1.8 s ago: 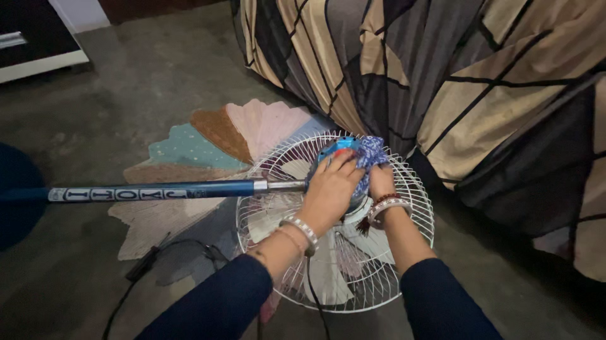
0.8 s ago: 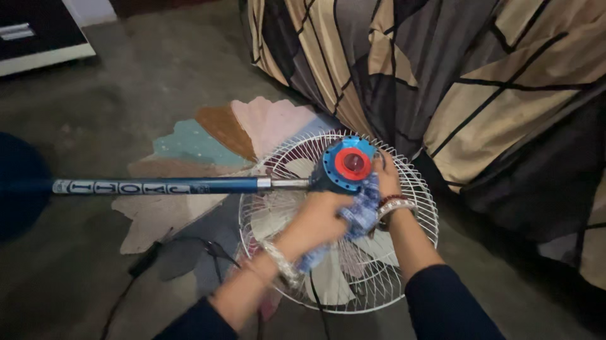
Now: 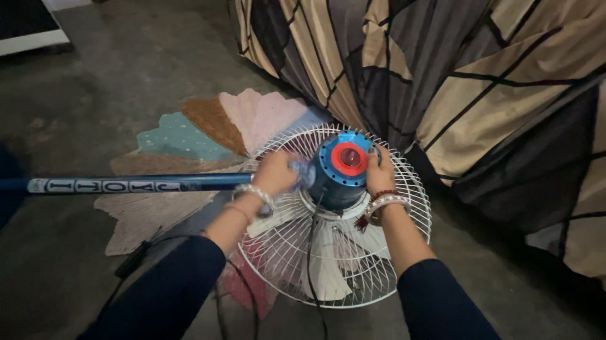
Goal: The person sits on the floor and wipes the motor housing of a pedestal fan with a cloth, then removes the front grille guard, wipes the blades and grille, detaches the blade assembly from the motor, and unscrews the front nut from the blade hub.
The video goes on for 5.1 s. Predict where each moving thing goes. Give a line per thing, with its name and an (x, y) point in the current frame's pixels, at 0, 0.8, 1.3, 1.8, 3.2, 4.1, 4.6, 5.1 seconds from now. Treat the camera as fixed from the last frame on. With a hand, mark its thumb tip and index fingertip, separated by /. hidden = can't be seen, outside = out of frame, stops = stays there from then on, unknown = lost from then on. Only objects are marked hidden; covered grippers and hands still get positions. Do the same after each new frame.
blue patterned cloth: (302, 173) (379, 120) (387, 185) (395, 190) (351, 211) (336, 217) (318, 215) (360, 218)
left hand: (295, 171)/(304, 160) (313, 110)/(308, 108) (362, 158)/(369, 137) (365, 157)/(371, 137) (366, 157)/(373, 135) (364, 156)/(371, 135) (360, 166)/(372, 146) (354, 165)/(374, 148)
right hand: (373, 151)/(377, 144) (399, 128)/(415, 125) (375, 207)/(371, 187) (394, 209)/(385, 189) (356, 233)/(360, 217) (344, 254)/(330, 231) (334, 254)/(311, 237) (390, 258)/(363, 238)

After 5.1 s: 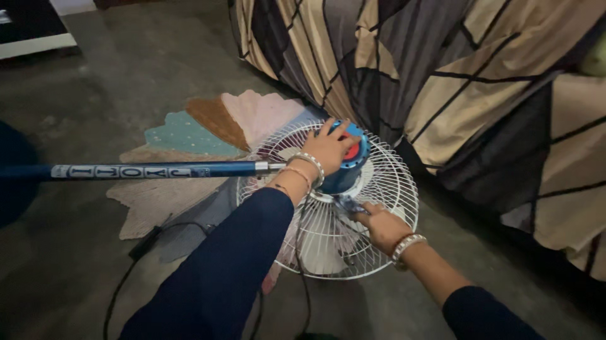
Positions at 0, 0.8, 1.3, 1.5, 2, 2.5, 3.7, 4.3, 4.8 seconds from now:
blue pedestal fan with white wire grille: (331, 187) (331, 187) (331, 187) (331, 187) (331, 187) (331, 187) (331, 183) (334, 179) (339, 172)
blue patterned cloth: (348, 205) (343, 195) (355, 186) (328, 184) (145, 209) stops
left hand: (341, 152)/(359, 138) (353, 174)/(360, 134) (355, 173)/(367, 150) (313, 190)/(329, 181) (189, 201)/(199, 199) (258, 246)/(277, 214) (228, 165)/(231, 162) (227, 160)/(231, 147) (217, 168)/(224, 155)
right hand: (374, 233)/(350, 218) (362, 201)/(356, 191) (372, 169)/(361, 168) (347, 156)/(320, 164) (328, 199)/(327, 192) (371, 223)/(391, 206) (409, 202)/(395, 211) (435, 187)/(423, 196) (462, 165)/(442, 166)

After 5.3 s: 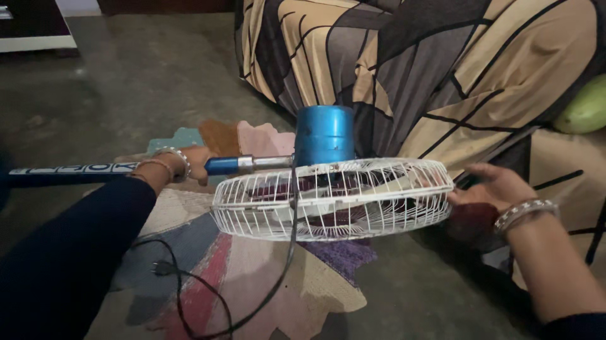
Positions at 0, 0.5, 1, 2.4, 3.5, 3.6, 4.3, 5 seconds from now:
blue pedestal fan with white wire grille: (329, 189) (336, 168) (351, 146) (331, 183) (325, 188) (324, 187) (321, 181) (322, 171)
left hand: (203, 185)/(215, 170) (217, 180)/(225, 160) (219, 169)/(226, 157) (206, 192)/(203, 194) (234, 85)/(241, 65) (247, 86)/(252, 65) (292, 178)/(292, 141) (296, 155)/(301, 135)
right hand: (465, 167)/(439, 182) (496, 117)/(470, 140) (520, 100)/(497, 120) (425, 109)/(422, 120) (346, 158)/(366, 131) (337, 171)/(358, 138) (340, 182)/(335, 148) (308, 213)/(317, 169)

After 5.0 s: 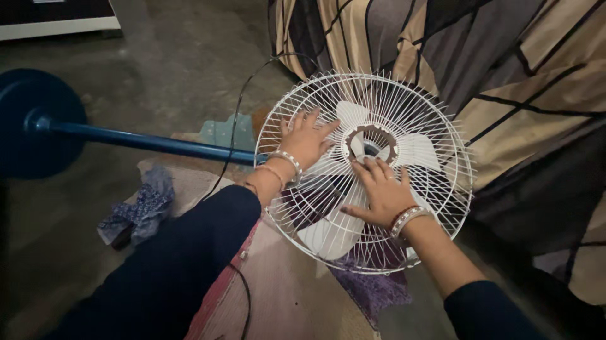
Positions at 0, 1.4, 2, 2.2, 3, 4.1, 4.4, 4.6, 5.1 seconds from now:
blue pedestal fan with white wire grille: (365, 165) (367, 190) (367, 193) (370, 192) (366, 200) (375, 189) (372, 188) (364, 187) (375, 188)
blue patterned cloth: (140, 210) (140, 210) (140, 210) (140, 210) (140, 210) (140, 210) (140, 210) (140, 210) (147, 220)
left hand: (333, 145)/(339, 122) (251, 174)/(253, 183) (256, 170)/(266, 172) (254, 168)/(261, 173) (268, 187)/(269, 184) (242, 198)/(243, 205) (236, 213)/(236, 211) (237, 211)/(241, 202) (172, 200)/(173, 196)
right hand: (344, 210)/(356, 161) (479, 239)/(442, 236) (473, 230)/(441, 230) (478, 230)/(450, 231) (488, 223)/(472, 225) (344, 181)/(354, 159) (296, 179)/(307, 155) (260, 185)/(266, 158) (184, 208)/(186, 197)

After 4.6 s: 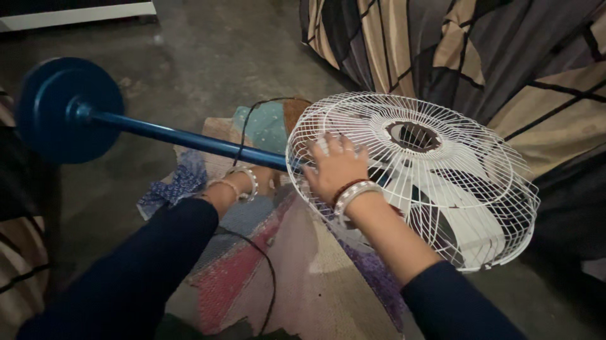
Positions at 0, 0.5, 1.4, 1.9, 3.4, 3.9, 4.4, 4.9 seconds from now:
blue patterned cloth: (175, 185) (194, 200) (193, 160) (389, 107) (399, 174) (394, 171) (370, 145) (446, 195)
left hand: (274, 195)/(278, 186) (213, 181)/(214, 177) (214, 115)/(220, 112) (345, 131)/(354, 107) (370, 157)/(388, 128) (378, 173)/(398, 151) (348, 152)/(366, 134) (421, 210)/(448, 198)
right hand: (304, 170)/(311, 142) (226, 190)/(228, 178) (202, 140)/(216, 105) (440, 68)/(442, 54) (440, 199)/(453, 159) (439, 184)/(437, 156) (434, 185)/(435, 159) (449, 190)/(437, 158)

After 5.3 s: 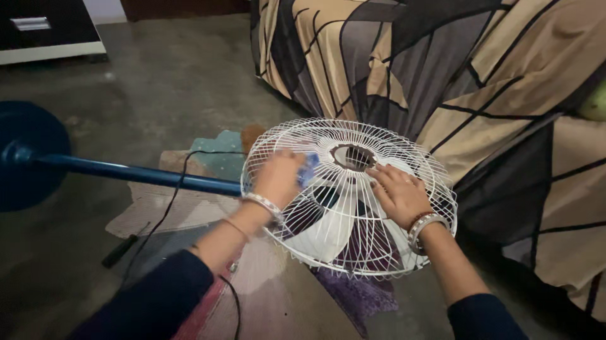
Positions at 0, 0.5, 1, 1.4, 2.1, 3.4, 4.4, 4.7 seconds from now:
blue patterned cloth: (308, 168) (382, 170) (476, 203) (407, 185) (449, 186) (348, 185) (315, 169) (294, 148)
left hand: (295, 183)/(301, 166) (359, 169)/(368, 162) (343, 199)/(343, 176) (338, 201)/(341, 179) (342, 202)/(345, 179) (340, 187)/(339, 158) (306, 183)/(319, 169) (281, 151)/(289, 140)
right hand: (375, 190)/(370, 174) (394, 179)/(391, 155) (476, 215)/(486, 208) (390, 198)/(384, 185) (450, 195)/(456, 186) (368, 212)/(357, 168) (344, 206)/(353, 182) (344, 202)/(356, 187)

